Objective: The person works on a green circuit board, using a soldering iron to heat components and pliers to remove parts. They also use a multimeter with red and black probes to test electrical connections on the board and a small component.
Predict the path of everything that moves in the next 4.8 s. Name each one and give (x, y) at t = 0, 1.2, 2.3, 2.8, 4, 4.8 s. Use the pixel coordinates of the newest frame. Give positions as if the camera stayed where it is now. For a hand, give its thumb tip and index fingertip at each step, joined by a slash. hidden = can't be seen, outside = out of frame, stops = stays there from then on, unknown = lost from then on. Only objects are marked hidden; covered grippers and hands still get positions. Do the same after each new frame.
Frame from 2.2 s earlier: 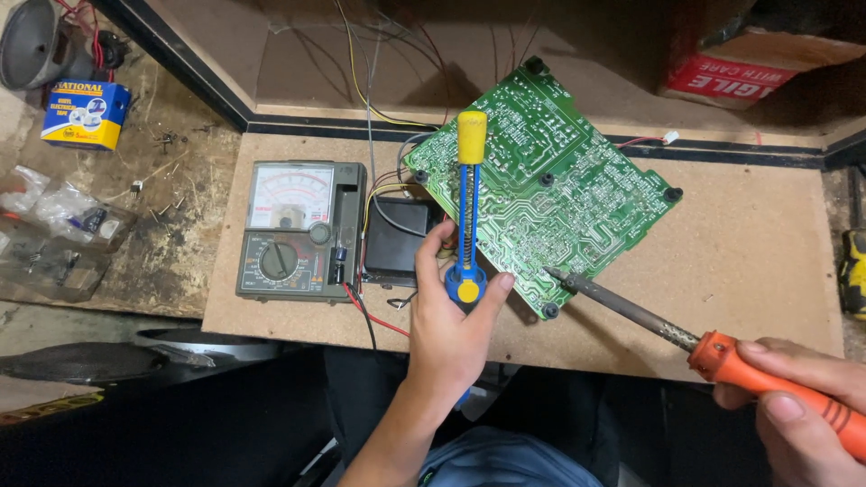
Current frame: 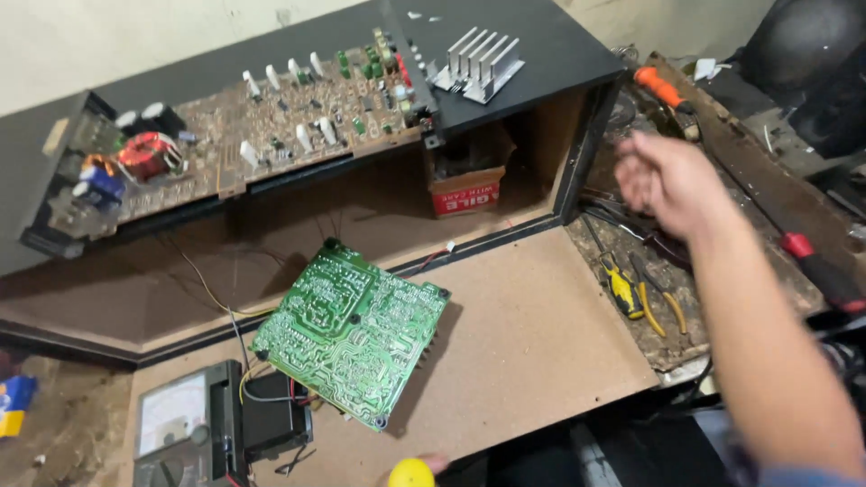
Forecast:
square green circuit board: (352, 331) (350, 288) (331, 254) (336, 255) (336, 267) (366, 298)
blue desoldering pump with yellow cap: (411, 475) (508, 248) stops
left hand: (429, 472)/(442, 456) (314, 370)/(303, 362) (318, 310)/(297, 317) (332, 317)/(310, 321) (333, 330)/(315, 330) (401, 376)/(391, 362)

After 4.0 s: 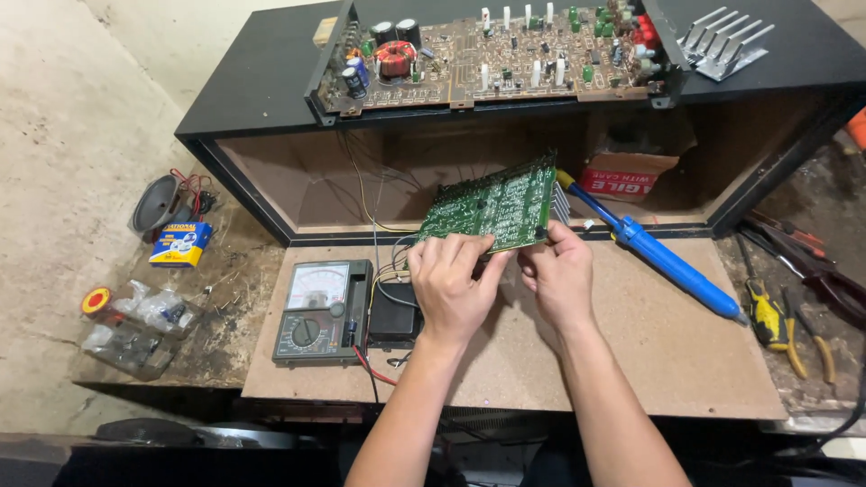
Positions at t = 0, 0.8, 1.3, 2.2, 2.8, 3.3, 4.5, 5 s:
square green circuit board: (492, 207) (514, 241) stops
red multimeter probe: hidden hidden hidden hidden (577, 449) (501, 390) (428, 372) (430, 376)
left hand: (508, 248)/(492, 243) (548, 310)/(541, 296) (494, 348)/(494, 342) (416, 430)/(400, 423) (338, 430)/(352, 417) (481, 425)/(485, 377) (449, 354)/(452, 353) (452, 360)/(453, 356)
right hand: (522, 239)/(523, 237) (615, 325)/(615, 321) (525, 365)/(521, 353) (448, 468)/(458, 421) (585, 462)/(577, 453) (481, 460)/(468, 448) (475, 347)/(475, 350) (470, 350)/(470, 352)

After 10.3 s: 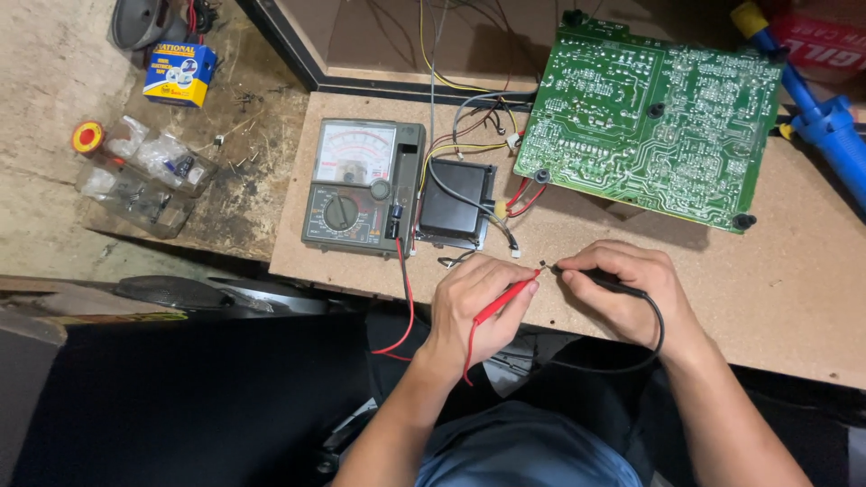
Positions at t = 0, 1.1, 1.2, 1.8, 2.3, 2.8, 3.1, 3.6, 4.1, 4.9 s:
red multimeter probe: (505, 299) (505, 293) (506, 293) (505, 294) (469, 304) (476, 412) (481, 403) (485, 391) hidden hidden
tiny black electronic component: (543, 264) (543, 264) (543, 264) (543, 264) (543, 264) (614, 268) (694, 272) (704, 309) (600, 290) (503, 272)
left hand: (531, 279)/(534, 279) (534, 276)/(534, 276) (534, 277)/(535, 276) (531, 277)/(533, 278) (510, 291)/(505, 281) (502, 394)/(499, 388) (504, 388)/(501, 384) (506, 379)/(503, 373) (479, 378)/(485, 351) (514, 381)/(524, 355)
right hand: (564, 272)/(561, 272) (566, 271)/(563, 271) (566, 271)/(562, 272) (566, 270)/(562, 271) (559, 329)/(533, 322) (551, 272)/(553, 268) (702, 273)/(686, 275) (708, 306)/(691, 305) (494, 266)/(498, 263) outside

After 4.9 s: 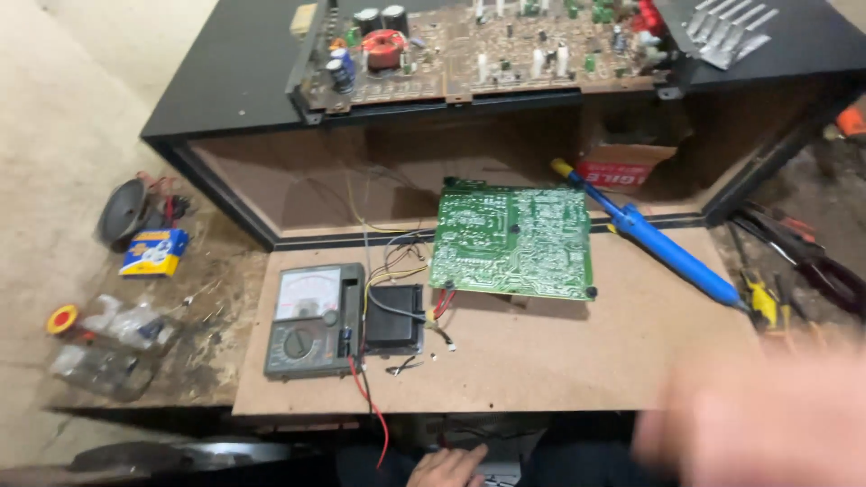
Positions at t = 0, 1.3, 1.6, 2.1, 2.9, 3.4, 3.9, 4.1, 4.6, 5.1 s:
long amplifier circuit board with black end plates: (487, 54) (504, 98) (503, 94) (508, 90) (544, 99) (710, 62) (570, 108) (531, 167) (527, 190) (536, 185)
left hand: (483, 474)/(487, 444) (278, 151)/(277, 118) (282, 150)/(280, 116) (291, 143)/(286, 109) (302, 145)/(287, 137) (671, 27)/outside (535, 120)/(530, 95) (483, 190)/(493, 175) (492, 212)/(497, 195) (519, 218)/(510, 207)
right hand: (740, 275)/(717, 277) (720, 107)/(732, 85) (711, 111)/(734, 85) (752, 60)/(716, 65) (726, 212)/(744, 127) (779, 233)/outside (670, 277)/(729, 248) (651, 282)/(641, 275) (627, 312)/(616, 277) (665, 250)/(648, 200)

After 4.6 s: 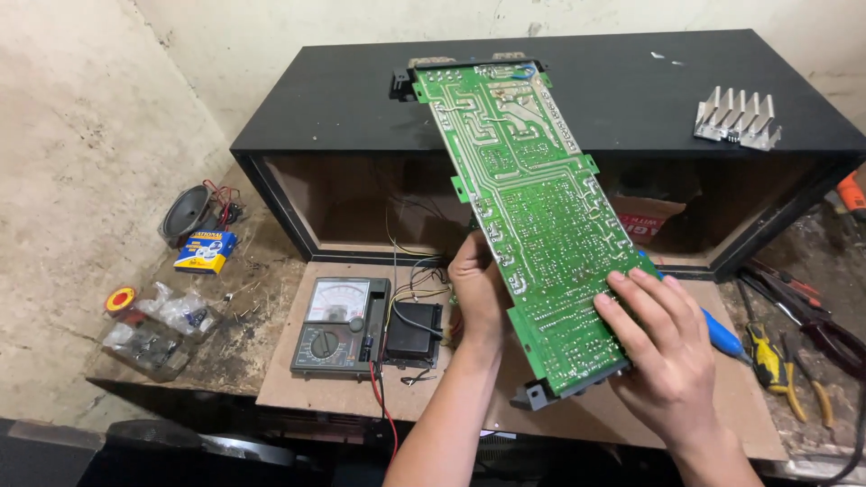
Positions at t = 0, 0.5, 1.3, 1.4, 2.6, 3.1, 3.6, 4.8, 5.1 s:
long amplifier circuit board with black end plates: (534, 223) (542, 221) (570, 337) (548, 325) (534, 310) stops
orange-handled soldering iron: (854, 199) (854, 199) (854, 199) (854, 199) (854, 199) hidden hidden (579, 380) (579, 380)
left hand: (503, 239)/(508, 225) (526, 244)/(518, 235) (512, 343)/(527, 356) (482, 327)/(507, 331) (508, 325)/(495, 310) (506, 329)/(493, 324) (511, 321)/(497, 307) (469, 318)/(487, 328) (470, 318)/(486, 329)
right hand: (611, 329)/(602, 296) (647, 282)/(637, 240) (657, 397)/(658, 379) (622, 369)/(616, 358) (841, 202)/(804, 210) unknown

